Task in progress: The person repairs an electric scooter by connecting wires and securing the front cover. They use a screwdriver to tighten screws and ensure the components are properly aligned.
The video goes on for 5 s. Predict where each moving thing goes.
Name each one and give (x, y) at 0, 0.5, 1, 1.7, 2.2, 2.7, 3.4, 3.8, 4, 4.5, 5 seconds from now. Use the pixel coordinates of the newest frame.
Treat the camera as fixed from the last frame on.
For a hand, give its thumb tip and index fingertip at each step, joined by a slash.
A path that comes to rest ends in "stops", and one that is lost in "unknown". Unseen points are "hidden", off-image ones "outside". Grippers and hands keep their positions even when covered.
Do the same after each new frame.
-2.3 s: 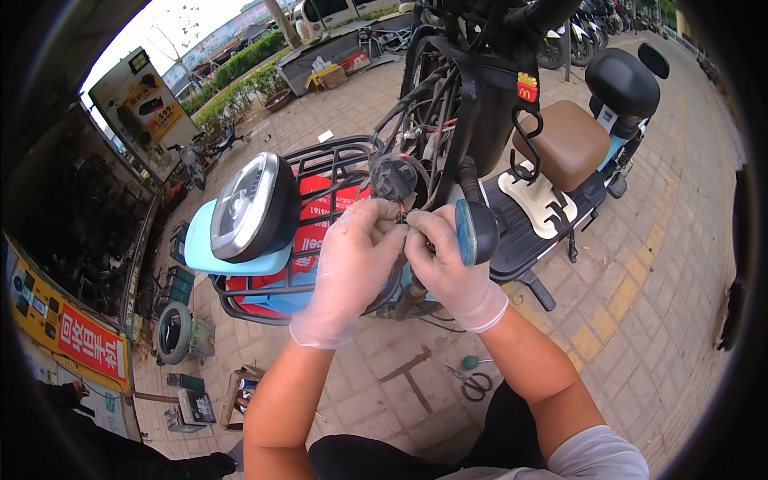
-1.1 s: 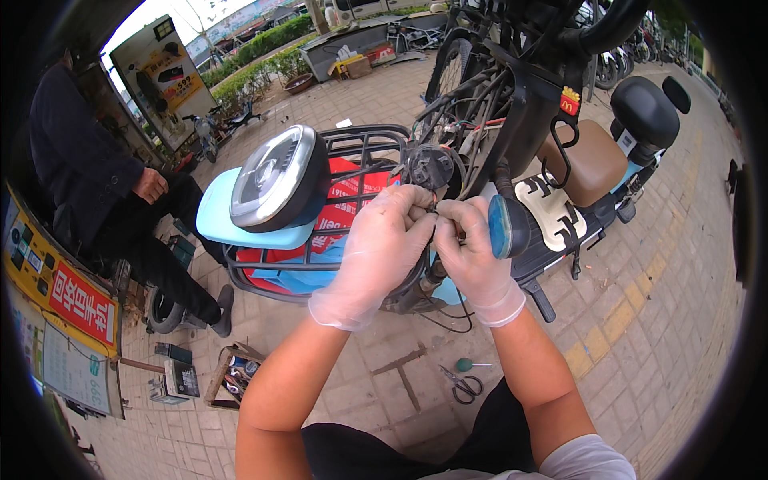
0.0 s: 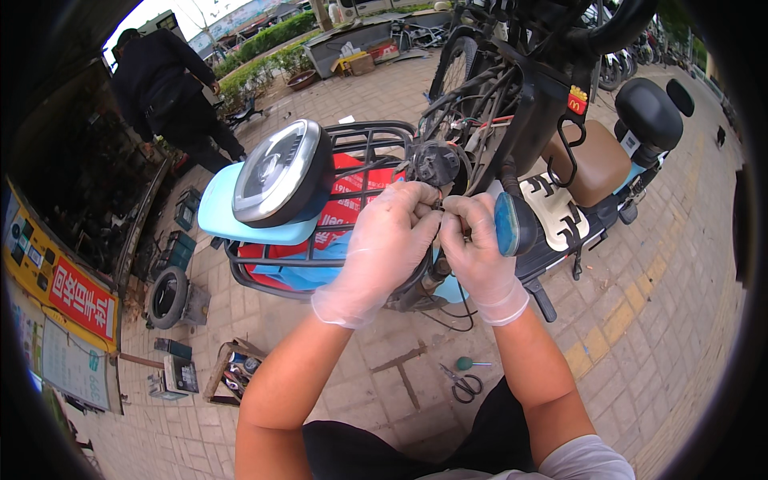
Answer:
thin black cable with red and green wire ends: (440, 210) (452, 205) (444, 219) (444, 228) (447, 216) (448, 193) (456, 203) (462, 214) (460, 215) (447, 215) (432, 238)
left hand: (434, 218)/(432, 198) (443, 212)/(438, 196) (435, 217)/(429, 198) (430, 194)/(428, 204) (434, 178)/(428, 193) (440, 174)/(445, 185) (452, 176)/(452, 183) (459, 185)/(449, 194) (456, 187)/(445, 198) (448, 183)/(444, 194) (404, 172)/(420, 184)
right hand: (449, 215)/(449, 204) (462, 209)/(457, 199) (447, 230)/(449, 214) (450, 241)/(452, 235) (434, 217)/(438, 207) (448, 200)/(452, 189) (451, 199)/(459, 196) (454, 204)/(462, 209) (452, 202)/(460, 209) (447, 221)/(458, 209) (445, 235)/(439, 235)

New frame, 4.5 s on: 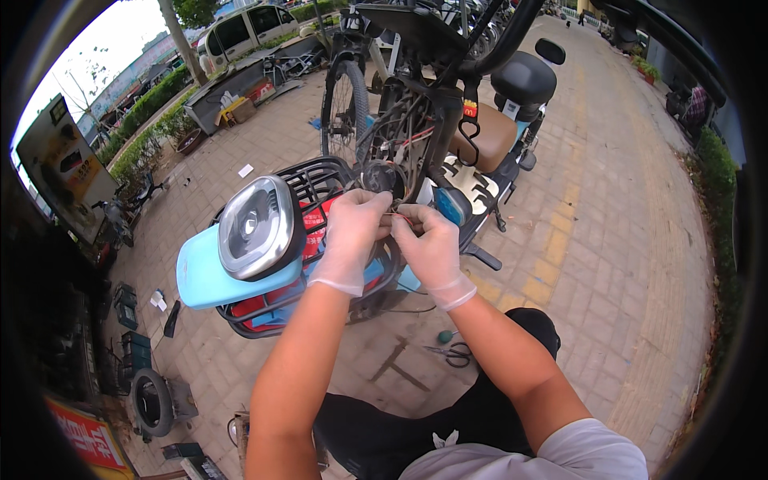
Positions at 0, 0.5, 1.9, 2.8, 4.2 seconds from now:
thin black cable with red and green wire ends: (395, 216) (396, 234) (404, 261) (412, 270) (411, 280)
left hand: (388, 192)/(386, 202) (357, 195)/(367, 201) (373, 288)/(376, 281) (374, 287)/(374, 295) (368, 294)/(372, 296)
right hand: (397, 220)/(401, 209) (406, 228)/(400, 231) (394, 275)/(390, 289) (392, 286)/(393, 294) (391, 295)/(391, 283)

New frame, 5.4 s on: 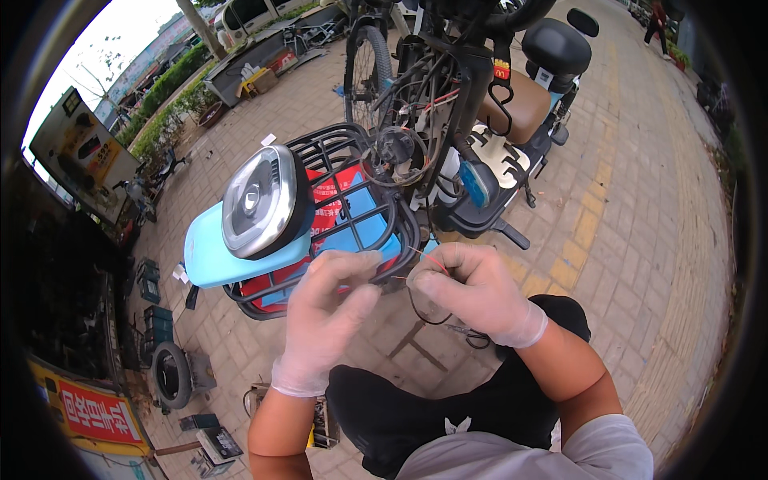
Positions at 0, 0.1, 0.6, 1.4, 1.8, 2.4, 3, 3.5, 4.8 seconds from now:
thin black cable with red and green wire ends: (425, 264) (415, 266) (405, 281) (402, 282) (399, 279) (401, 276) (419, 244) (414, 245) (406, 199)
left hand: (369, 282)/(371, 266) (389, 294)/(391, 272) (361, 283)/(369, 262) (378, 286)/(382, 276) (379, 283)/(381, 275) (383, 276)/(383, 277) (382, 173)/(368, 157) (391, 164)/(383, 172) (398, 155)/(397, 166)
right hand: (420, 281)/(417, 284) (412, 286)/(409, 292) (414, 290)/(407, 312) (402, 286)/(398, 287) (406, 283)/(403, 294) (401, 280)/(400, 286) (431, 237)/(422, 237) (426, 241)/(416, 247) (416, 197)/(408, 198)

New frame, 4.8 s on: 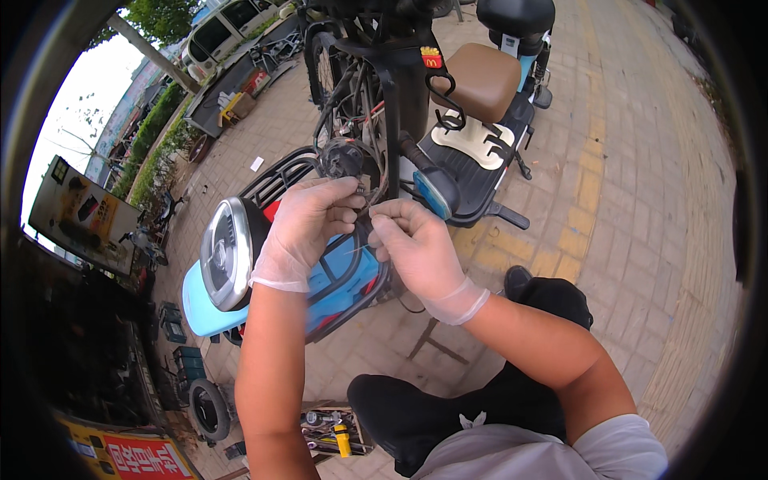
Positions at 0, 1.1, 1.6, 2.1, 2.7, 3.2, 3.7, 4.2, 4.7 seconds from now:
left hand: (350, 177)/(355, 186) (352, 179)/(346, 199) stops
right hand: (377, 217)/(372, 218) (369, 206)/(367, 216) (368, 205)/(364, 213) (366, 203)/(362, 211) (367, 200)/(362, 206) stops

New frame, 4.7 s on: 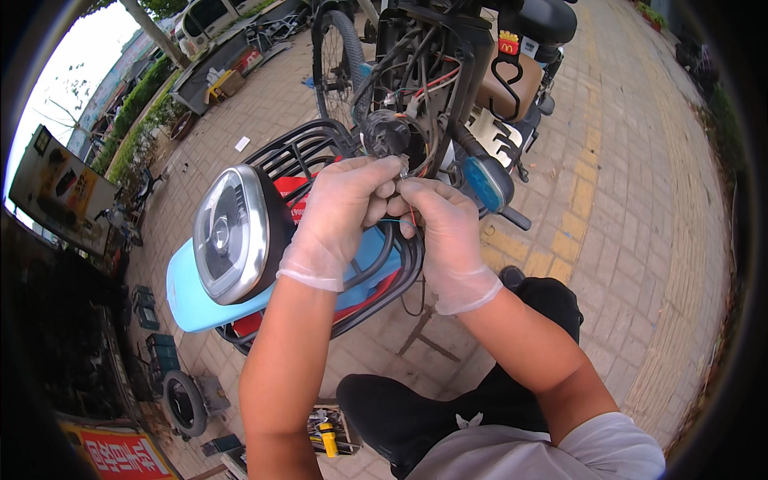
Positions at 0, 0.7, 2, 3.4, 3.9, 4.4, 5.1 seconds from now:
thin black cable with red and green wire ends: (408, 215) (408, 214) (398, 201) (405, 201) (395, 204) (405, 203) (398, 205)
left hand: (393, 159)/(387, 180) (396, 160)/(389, 182) (392, 157)/(391, 172) (397, 207)/(397, 189) (364, 180)/(372, 164) (395, 209)/(394, 190) (384, 202)/(388, 190)
right hand: (407, 180)/(397, 187) (404, 180)/(396, 188) (402, 230)/(395, 206) (402, 210)/(395, 214) (407, 214)/(402, 212) (399, 212)/(393, 212) (397, 215)/(392, 214)

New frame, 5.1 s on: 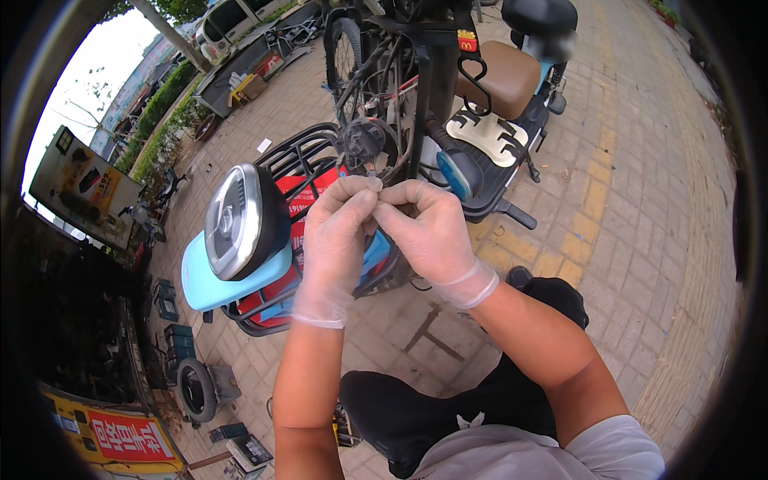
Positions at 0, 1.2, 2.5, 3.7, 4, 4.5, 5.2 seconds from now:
thin black cable with red and green wire ends: (378, 198) (372, 194) (410, 173) (388, 178) (382, 179) (374, 189) (385, 192)
left hand: (364, 195)/(371, 184) (361, 188)/(364, 177) (391, 168)/(398, 172) (393, 149)/(389, 151) (360, 163)/(370, 160) (358, 160)/(359, 171) (376, 157)/(375, 168)
right hand: (376, 207)/(374, 206) (379, 203)/(376, 201) (404, 177)/(403, 178) unknown

